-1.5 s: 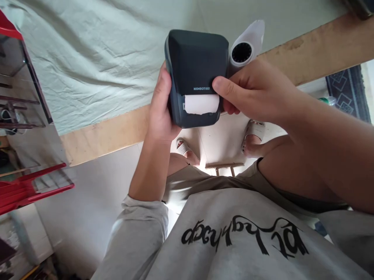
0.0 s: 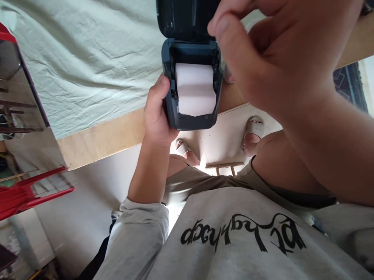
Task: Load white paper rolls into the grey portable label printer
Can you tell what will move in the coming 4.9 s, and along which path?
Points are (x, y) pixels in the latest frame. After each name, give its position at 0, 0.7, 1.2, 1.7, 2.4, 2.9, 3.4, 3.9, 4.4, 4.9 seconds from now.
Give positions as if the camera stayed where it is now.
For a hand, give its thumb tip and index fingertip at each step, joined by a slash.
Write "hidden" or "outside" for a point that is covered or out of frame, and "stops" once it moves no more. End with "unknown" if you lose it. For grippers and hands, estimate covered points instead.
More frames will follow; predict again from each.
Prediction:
grey portable label printer: (192, 70) (197, 71) (197, 65) (200, 64) (198, 67) (198, 67) (198, 69) (196, 67) (197, 68) (195, 86)
white paper roll with narrow core: (195, 84) (200, 88) (246, 45) outside stops
white paper roll with wide black core: (239, 56) (239, 56) (239, 56) (239, 56) (243, 58) (247, 63) (230, 54) (195, 87) (199, 94) (198, 112)
left hand: (161, 70)/(186, 71) (169, 72)/(190, 73) (164, 75)/(188, 75) (168, 72)/(191, 68) (167, 74)/(189, 71) (169, 72)/(189, 73) (170, 79)/(189, 72) (176, 83)/(185, 69) (194, 114)/(175, 51) (181, 88)/(179, 62)
right hand: (231, 20)/(213, 38) (214, 87)/(204, 59) unknown

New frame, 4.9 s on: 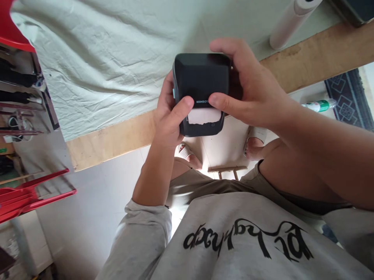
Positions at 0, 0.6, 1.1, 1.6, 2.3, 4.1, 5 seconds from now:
grey portable label printer: (202, 92) (202, 93) (202, 82) (209, 78) (192, 71) (201, 75) (201, 75)
white paper roll with narrow core: (292, 21) (292, 21) (292, 21) (292, 21) hidden (289, 26) (279, 23)
white paper roll with wide black core: (204, 116) (204, 115) (204, 89) (208, 96) (273, 41) (237, 76) (237, 76)
left hand: (189, 94)/(188, 70) (175, 83)/(188, 90) (178, 84)/(190, 71) (190, 93)/(200, 78) (172, 79)/(182, 70) (179, 87)/(187, 71) (179, 86)/(187, 70)
right hand: (211, 101)/(210, 51) (219, 99)/(211, 54) (226, 84)/(225, 42) (222, 90)/(216, 81) (279, 17)/(246, 33) (282, 48)/outside (264, 55)/outside

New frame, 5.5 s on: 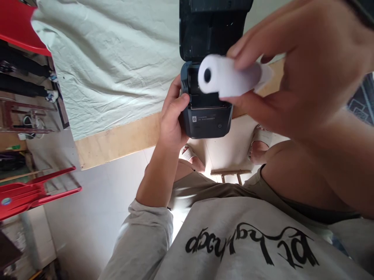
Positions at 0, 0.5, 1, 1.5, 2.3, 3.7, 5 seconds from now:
grey portable label printer: (206, 95) (208, 95) (211, 95) (207, 80) (210, 98) (206, 96) (210, 79)
white paper roll with narrow core: (228, 75) (212, 77) (217, 79) (206, 101) (213, 120) (205, 120) (211, 102)
left hand: (184, 88)/(194, 78) (187, 90)/(195, 78) (190, 94)/(197, 75) (197, 108)/(185, 63) (206, 127)/(187, 65) (180, 89)/(190, 95) (189, 96)/(200, 82)
right hand: (234, 84)/(225, 66) (221, 82)/(219, 76) (221, 79)/(216, 78) (210, 122)/(214, 117) (247, 96)/(278, 108) (217, 120)/(243, 123) (214, 98)/(218, 85)

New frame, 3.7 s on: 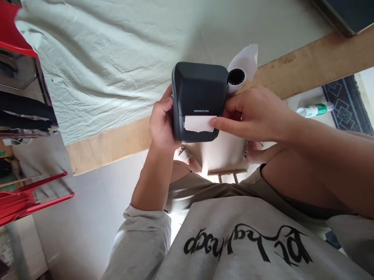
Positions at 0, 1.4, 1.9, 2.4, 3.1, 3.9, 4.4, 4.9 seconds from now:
grey portable label printer: (199, 100) (201, 83) (202, 83) (202, 83) (203, 83) (202, 85) (202, 84) (202, 81)
white paper roll with narrow core: (199, 123) (204, 105) (246, 73) (298, 34) stops
white paper roll with wide black core: (235, 81) (235, 81) (235, 81) (235, 81) (239, 82) (241, 76) (246, 77) (251, 53)
left hand: (172, 93)/(183, 98) (181, 101)/(192, 86) (178, 93)/(190, 82) unknown
right hand: (211, 122)/(236, 124) (207, 101)/(211, 88) unknown

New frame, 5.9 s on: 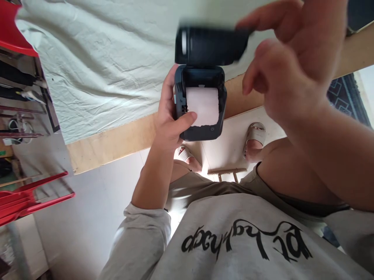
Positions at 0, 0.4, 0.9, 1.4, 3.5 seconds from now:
grey portable label printer: (202, 86) (203, 101) (203, 102) (203, 101) hidden
white paper roll with wide black core: (202, 103) (204, 122) (204, 122) (203, 121) (208, 102)
left hand: (196, 120)/(181, 69) (197, 105)/(194, 79) (194, 106)/(195, 86) (179, 96)/(194, 91) unknown
right hand: (266, 50)/outside (212, 107)/(210, 70) (212, 109)/(209, 70) (213, 107)/(211, 69) (212, 102)/(207, 82)

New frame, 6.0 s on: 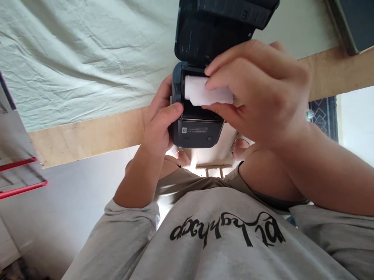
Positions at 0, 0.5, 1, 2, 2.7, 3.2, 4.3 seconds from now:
grey portable label printer: (200, 86) (200, 88) (201, 101) (200, 98) (199, 98) (201, 98) (201, 87)
white paper roll with narrow core: (207, 91) (203, 111) (202, 127) (198, 129) (196, 124) (196, 117) (320, 56)
left hand: (179, 100)/(186, 74) (192, 135)/(182, 63) (195, 127)/(178, 61) (166, 91)/(190, 76) (169, 88)/(175, 108) (160, 76)/(191, 81) (175, 88)/(193, 78)
right hand: (217, 95)/(213, 89) (214, 136)/(218, 119) unknown

